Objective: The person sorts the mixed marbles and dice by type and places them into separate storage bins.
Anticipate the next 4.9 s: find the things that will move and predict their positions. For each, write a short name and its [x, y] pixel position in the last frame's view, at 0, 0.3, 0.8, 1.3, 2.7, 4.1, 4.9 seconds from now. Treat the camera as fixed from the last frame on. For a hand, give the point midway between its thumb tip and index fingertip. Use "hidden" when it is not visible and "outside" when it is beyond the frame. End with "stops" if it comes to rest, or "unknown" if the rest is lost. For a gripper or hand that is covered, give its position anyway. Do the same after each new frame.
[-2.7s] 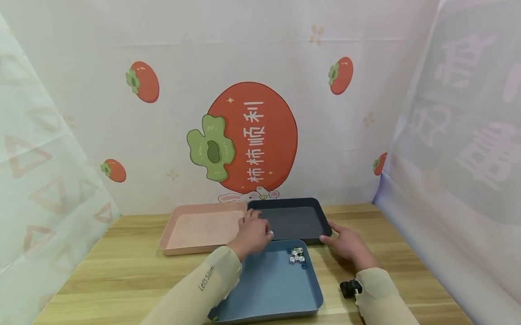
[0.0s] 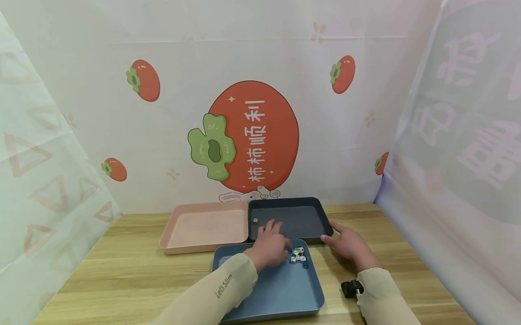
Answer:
white die: [296, 252] [296, 252] [296, 253] [292, 254] [284, 252] [263, 224] [264, 222]
left hand: [291, 254] [290, 258] [294, 257] [293, 260] [285, 259] [263, 226] [264, 223]

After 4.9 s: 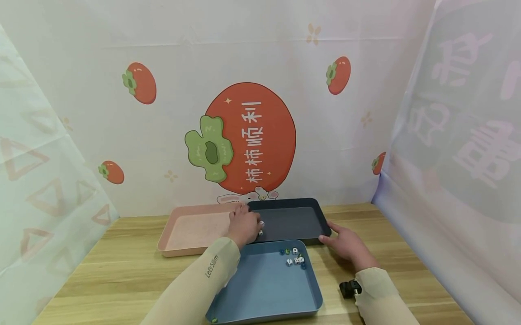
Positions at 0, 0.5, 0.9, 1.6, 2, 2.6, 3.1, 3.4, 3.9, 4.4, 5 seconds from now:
white die: [262, 223] [280, 226] stops
blue glass marble: [282, 252] [282, 252] [282, 252] [282, 252] [283, 251] [281, 251] [280, 251] [280, 251] [277, 250] [258, 233] [232, 223]
left hand: [262, 224] [270, 220] [292, 238] [282, 255] [283, 254] [281, 255] [280, 256] [282, 257] [279, 255] [260, 238] [233, 227]

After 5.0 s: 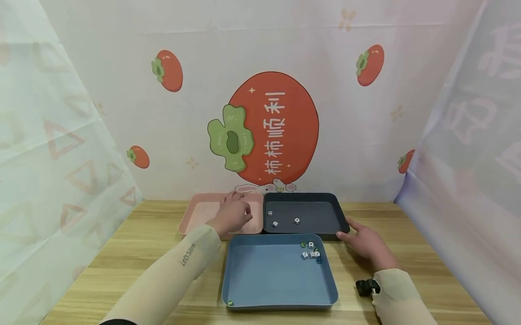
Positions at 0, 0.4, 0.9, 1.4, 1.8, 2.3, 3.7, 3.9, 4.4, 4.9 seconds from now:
blue glass marble: [250, 215] [230, 213] [213, 211] [208, 215] hidden hidden [192, 219] stops
left hand: [250, 219] [229, 216] [212, 214] [207, 215] [205, 210] [216, 210] [299, 242] [300, 244] [303, 247] [302, 250]

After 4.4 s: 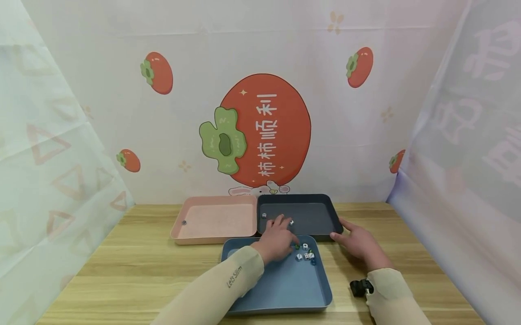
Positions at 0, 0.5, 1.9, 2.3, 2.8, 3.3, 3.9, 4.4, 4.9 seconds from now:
green glass marble: [297, 246] [295, 247] [289, 246] [287, 241] [272, 230] [250, 217] [221, 215] [214, 219] hidden
left hand: [297, 249] [296, 251] [289, 253] [287, 248] [271, 234] [248, 221] [219, 219] [212, 222] [210, 215]

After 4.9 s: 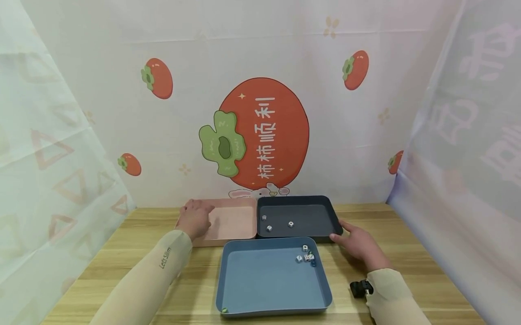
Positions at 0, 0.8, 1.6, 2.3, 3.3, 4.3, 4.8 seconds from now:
left hand: [210, 217] [232, 215] [283, 228] [314, 265] [316, 271] [315, 274] [316, 276]

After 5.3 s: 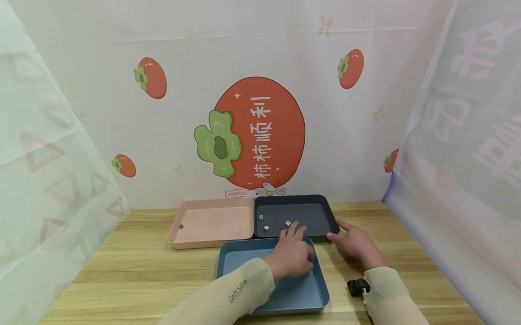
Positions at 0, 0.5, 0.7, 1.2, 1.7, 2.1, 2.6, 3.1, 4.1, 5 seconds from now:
blue glass marble: [312, 259] [295, 235] [280, 224] [235, 220] [198, 221] [189, 225] [184, 229] stops
left hand: [314, 267] [296, 239] [281, 229] [234, 222] [197, 224] [186, 229] [185, 222] [199, 210] [279, 231] [298, 262]

